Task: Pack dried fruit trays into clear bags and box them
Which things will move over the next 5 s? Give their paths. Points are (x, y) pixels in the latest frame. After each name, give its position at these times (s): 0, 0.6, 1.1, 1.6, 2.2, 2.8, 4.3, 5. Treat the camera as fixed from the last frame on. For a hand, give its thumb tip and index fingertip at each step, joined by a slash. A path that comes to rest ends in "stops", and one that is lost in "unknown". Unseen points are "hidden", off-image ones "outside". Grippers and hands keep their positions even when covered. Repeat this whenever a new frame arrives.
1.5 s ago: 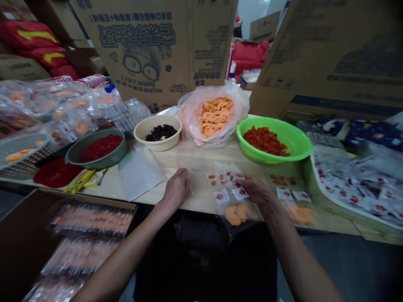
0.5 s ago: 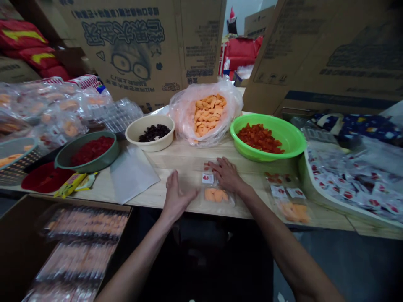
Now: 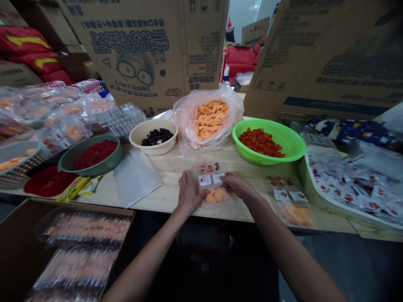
clear tray of dried fruit with sachets: (213, 183) (231, 197) (214, 234) (217, 221) (218, 221) (219, 216) (233, 181) (234, 177)
clear tray of dried fruit with sachets: (292, 201) (292, 201) (292, 201) (292, 201) (292, 201) (292, 201) (292, 201) (275, 196)
clear plastic bag: (192, 179) (190, 181) (196, 179) (193, 175) (195, 174) (197, 172) (234, 183) (232, 180)
left hand: (206, 190)/(189, 170) (179, 178)/(185, 174) (194, 191)/(199, 181) (183, 194)/(198, 179) (183, 196)/(199, 176) (186, 196)/(203, 182) (222, 195)/(224, 200) (267, 231)/(276, 220)

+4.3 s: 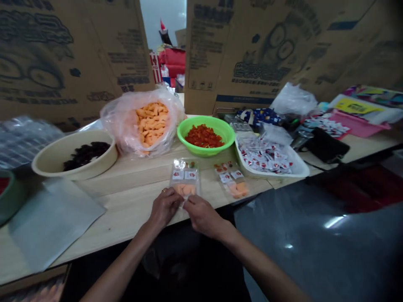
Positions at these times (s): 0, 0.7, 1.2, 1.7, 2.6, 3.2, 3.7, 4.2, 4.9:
clear tray of dried fruit with sachets: (232, 180) (221, 182) (197, 199) (160, 224) (163, 206) (163, 206) (171, 205) (145, 233) (156, 214)
clear plastic bag: hidden hidden hidden hidden hidden (54, 220) (54, 217) (72, 212) (109, 211)
left hand: (178, 198)/(181, 202) (220, 215)/(225, 202) (197, 223)/(204, 210) (73, 241)/(79, 234) (90, 231)/(96, 227) (95, 232)/(104, 225) (90, 229)/(99, 220) (100, 227)/(101, 218) (120, 231)/(128, 229)
right hand: (194, 209)/(185, 209) (230, 175)/(231, 177) unknown

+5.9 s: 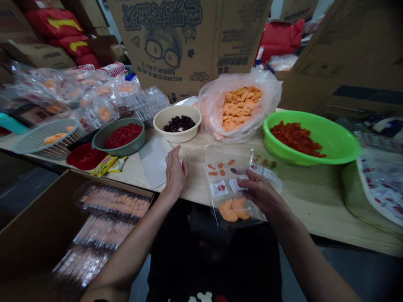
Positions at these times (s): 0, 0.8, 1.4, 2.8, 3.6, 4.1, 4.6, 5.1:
clear tray of dried fruit with sachets: (229, 191) (222, 187) (248, 203) (231, 236) (222, 239) (221, 239) (227, 217) (210, 197)
clear plastic bag: (196, 172) (196, 172) (210, 172) (207, 172) (207, 172) (206, 172) (206, 168) (207, 178)
left hand: (187, 159)/(182, 150) (220, 180)/(215, 171) (217, 183)/(212, 174) (198, 182)/(202, 181) (194, 182)/(198, 173) (196, 186)/(207, 180) (197, 195)/(214, 186) (186, 215)/(209, 197)
right hand: (235, 182)/(235, 174) (227, 179)/(228, 174) (253, 191)/(252, 183) (234, 217)/(225, 209) (223, 219)/(217, 215) (224, 219)/(215, 213) (230, 201)/(226, 193) (221, 183)/(223, 173)

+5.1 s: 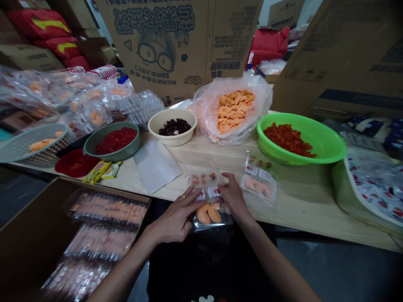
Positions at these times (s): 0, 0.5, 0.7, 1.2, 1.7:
clear tray of dried fruit with sachets: (208, 200) (203, 189) (202, 180) (213, 176) (256, 173)
clear plastic bag: (205, 180) (201, 181) (202, 177) (213, 178) (256, 177)
left hand: (185, 219)/(207, 200) (204, 221)/(205, 204) (204, 206)/(199, 194) (202, 200)/(210, 193) (242, 192)/(256, 186)
right hand: (219, 186)/(220, 175) (205, 184)/(201, 179) (201, 184)/(199, 181) (209, 207)/(197, 204) (257, 201)/(243, 197)

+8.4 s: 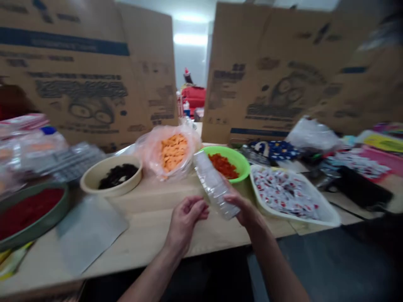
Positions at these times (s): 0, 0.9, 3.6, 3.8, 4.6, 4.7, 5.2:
stack of empty clear trays: hidden (191, 204) (240, 196) stops
empty clear plastic tray: hidden hidden (169, 242) (210, 227) (212, 219) stops
empty clear plastic tray: hidden (167, 220) (167, 220) (167, 220) (167, 217) (159, 221) (153, 232)
left hand: (200, 204)/(200, 204) (151, 219)/(145, 225) (164, 231)/(167, 235) (189, 221)/(191, 223) (153, 218)/(152, 217) (153, 218)/(153, 218) (150, 224)/(152, 224)

